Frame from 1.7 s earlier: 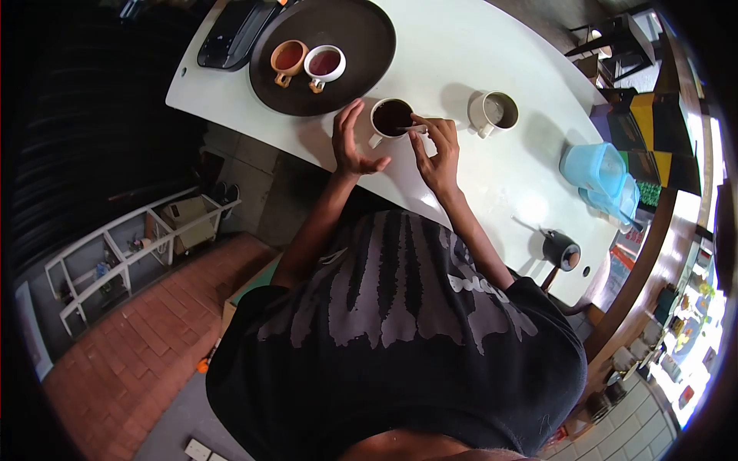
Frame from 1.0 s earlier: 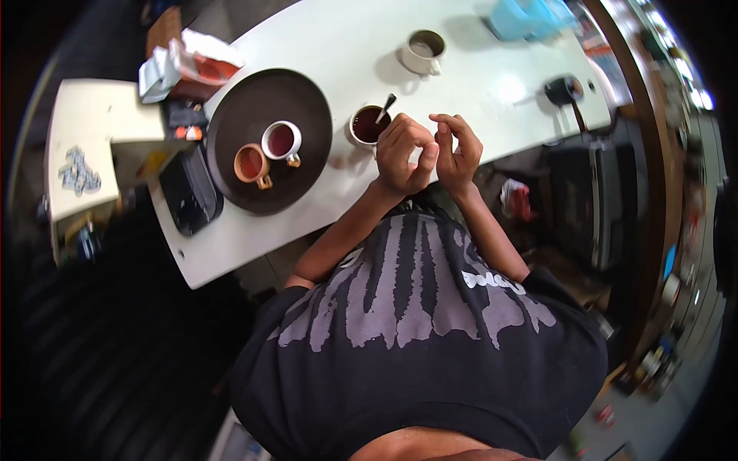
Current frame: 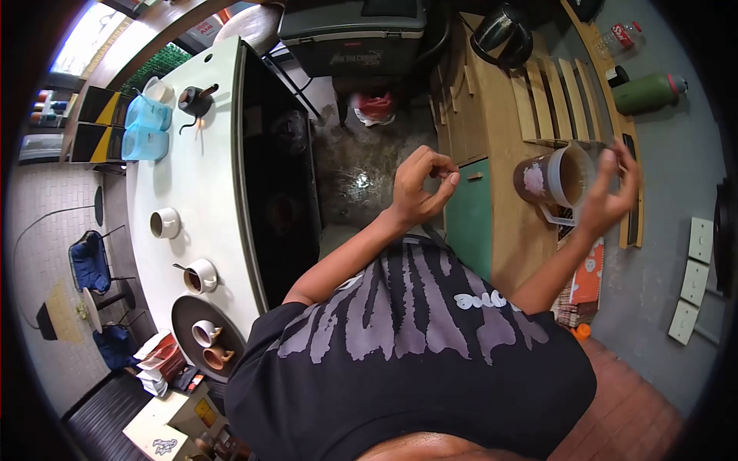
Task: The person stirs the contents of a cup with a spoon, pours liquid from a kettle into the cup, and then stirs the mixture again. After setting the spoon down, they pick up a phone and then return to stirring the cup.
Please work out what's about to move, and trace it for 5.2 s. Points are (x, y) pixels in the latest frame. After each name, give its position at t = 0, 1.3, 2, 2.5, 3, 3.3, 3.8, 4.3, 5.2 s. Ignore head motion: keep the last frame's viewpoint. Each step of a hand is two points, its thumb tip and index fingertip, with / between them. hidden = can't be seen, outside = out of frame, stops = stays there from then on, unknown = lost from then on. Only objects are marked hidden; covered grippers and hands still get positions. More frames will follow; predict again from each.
black smartphone: (633, 224) (623, 201) stops
left hand: (452, 170)/(449, 165) (476, 147)/(472, 146) (479, 155)/(474, 154) (477, 157)/(471, 157) (474, 156)/(469, 154) (480, 157)/(476, 155) (484, 156)/(479, 154) stops
right hand: (608, 147)/(616, 136) (613, 199)/(627, 213) (611, 200)/(631, 205) (608, 197)/(633, 200) stops

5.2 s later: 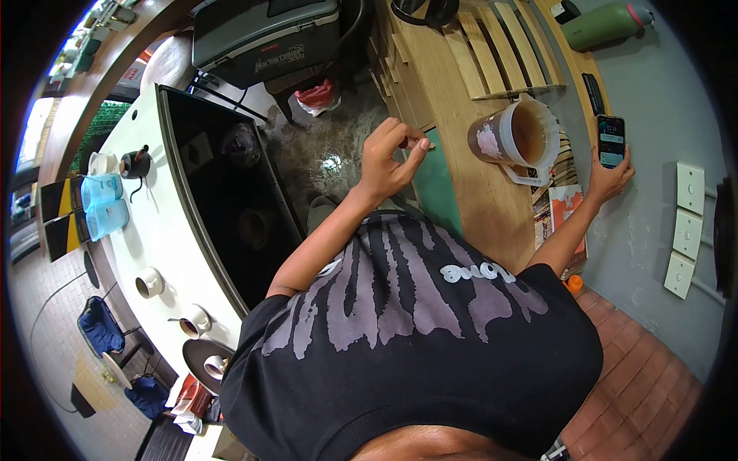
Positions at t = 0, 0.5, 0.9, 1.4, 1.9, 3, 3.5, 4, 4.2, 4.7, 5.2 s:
black smartphone: (611, 141) (612, 137) (613, 136) (607, 142) (604, 143) (456, 309) hidden hidden hidden hidden hidden
left hand: (425, 138)/(420, 138) (424, 138)/(419, 138) (422, 138)/(415, 139) (414, 136)/(408, 137) (399, 136)/(394, 136) (206, 215)/(206, 212) (171, 356)/(160, 320) (159, 354)/(153, 328) (166, 359)/(152, 332) (170, 343)/(164, 327) (187, 328)/(193, 348)
right hand: (597, 139)/(624, 141) (597, 140)/(627, 137) (597, 138)/(627, 140) (594, 146)/(617, 143) (598, 145)/(608, 137) (238, 181)/(221, 169) (183, 316)/(191, 301) (173, 332)/(184, 318) (188, 334)/(182, 317) (188, 324)/(195, 323) (178, 318)/(177, 317)

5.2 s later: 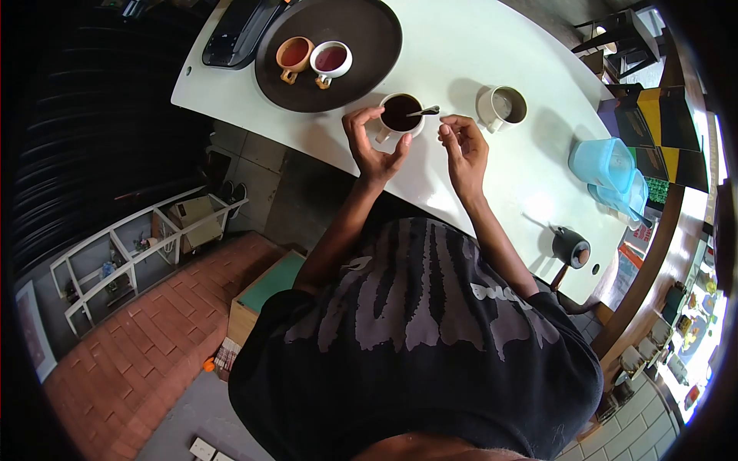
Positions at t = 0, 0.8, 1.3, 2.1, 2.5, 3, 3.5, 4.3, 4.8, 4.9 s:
metal spoon: (423, 112) (423, 112) (423, 112) (431, 106) (418, 112) (413, 117) (425, 121) (414, 122) (411, 124) (417, 123)
left hand: (412, 131)/(382, 107) (415, 129)/(382, 85) (412, 131)/(388, 87) (424, 127)/(387, 85) (421, 127)/(386, 85) (421, 129)/(389, 85) (413, 138)/(403, 85) (409, 147)/(410, 92) stops
right hand: (434, 126)/(439, 115) (406, 119)/(415, 89) (409, 114)/(415, 88) (423, 102)/(420, 98) (411, 106)/(407, 102) (414, 109)/(412, 105) (425, 115)/(423, 109) (420, 116)/(419, 108) (420, 121)/(420, 116) (428, 121)/(427, 115)

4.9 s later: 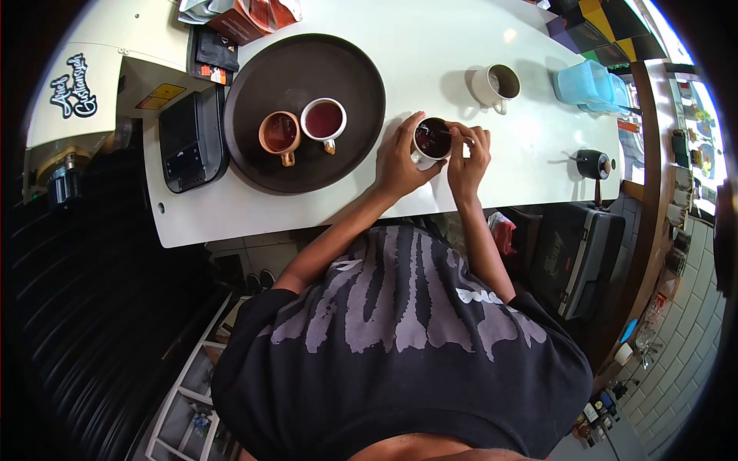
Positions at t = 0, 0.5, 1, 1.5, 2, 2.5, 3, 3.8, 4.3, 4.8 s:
white mug with dark drink: (431, 141) (430, 140) (429, 140) (428, 140) (427, 140) (424, 139) (419, 137) (412, 136) (413, 136) (420, 135)
metal spoon: (446, 134) (443, 133) (448, 131) (448, 130) (446, 127) (444, 136) (441, 137) (435, 127) (440, 120) (441, 120)
left hand: (443, 158)/(423, 110) (443, 157)/(422, 110) (443, 156)/(421, 110) (442, 156)/(419, 109) (440, 156)/(418, 110) (436, 154)/(414, 109) (436, 151)/(402, 110) stops
right hand: (452, 127)/(447, 123) (448, 130)/(444, 124) (448, 127)/(443, 122) (448, 124)/(444, 120) (444, 120)/(439, 117) (429, 127)/(424, 121) (426, 131)/(424, 127) (429, 126)/(428, 122) (430, 117)/(428, 113) (432, 116)/(428, 111)

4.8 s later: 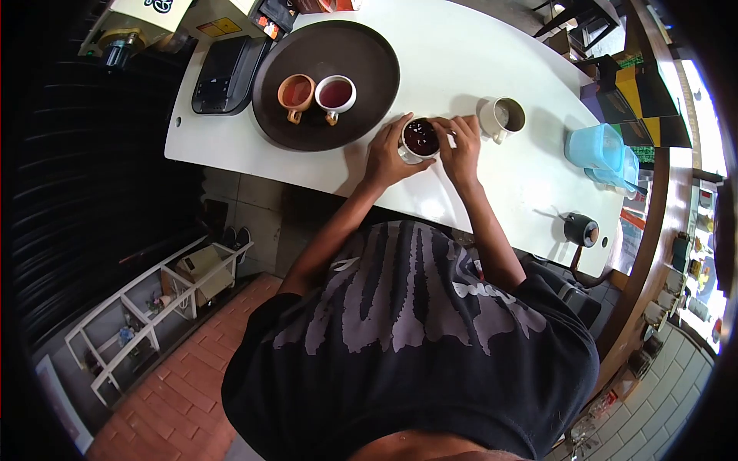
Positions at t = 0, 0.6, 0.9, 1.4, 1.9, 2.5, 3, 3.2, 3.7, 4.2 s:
white mug with dark drink: (419, 139) (423, 146) (424, 147) (424, 145) (424, 145) (436, 151) (477, 173) (485, 179) (494, 186) (495, 185)
metal spoon: (443, 133) (449, 144) (437, 156) (447, 158) (455, 147) (461, 154) (492, 187) (508, 184) (512, 192) (515, 200)
left hand: (432, 158)/(409, 110) (431, 162)/(416, 117) (430, 163)/(421, 116) (431, 165)/(423, 116) (431, 164)/(422, 116) (447, 170)/(438, 124) (479, 191)/(476, 147) (493, 196)/(488, 153) (500, 204)/(489, 158) (497, 202)/(492, 159)
right hand: (435, 126)/(432, 119) (442, 133)/(440, 129) (430, 143)/(429, 137) (440, 148)/(439, 143) (449, 141)/(451, 137) (454, 142)/(456, 138) (484, 176)/(487, 170) (501, 175)/(503, 170) (502, 183)/(504, 178) (506, 192)/(508, 188)

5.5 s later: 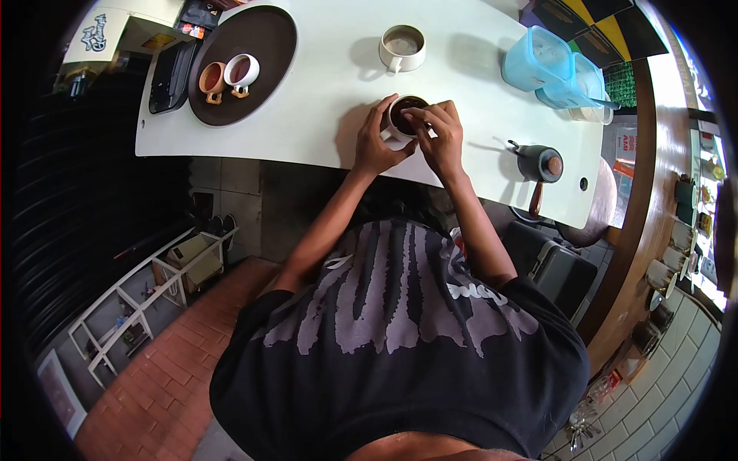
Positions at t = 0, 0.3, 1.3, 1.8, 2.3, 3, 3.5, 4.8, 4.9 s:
metal spoon: (423, 124) (438, 122) (435, 117) (425, 121) (427, 121) (429, 123) (416, 123) (416, 119) (433, 120)
right hand: (411, 115)/(410, 109) (426, 115)/(424, 109) (424, 110)/(422, 104) (414, 114)/(410, 107) (416, 111)/(415, 104) (424, 113)/(426, 104) (415, 109)/(417, 103) (406, 113)/(403, 105) (421, 114)/(417, 106)

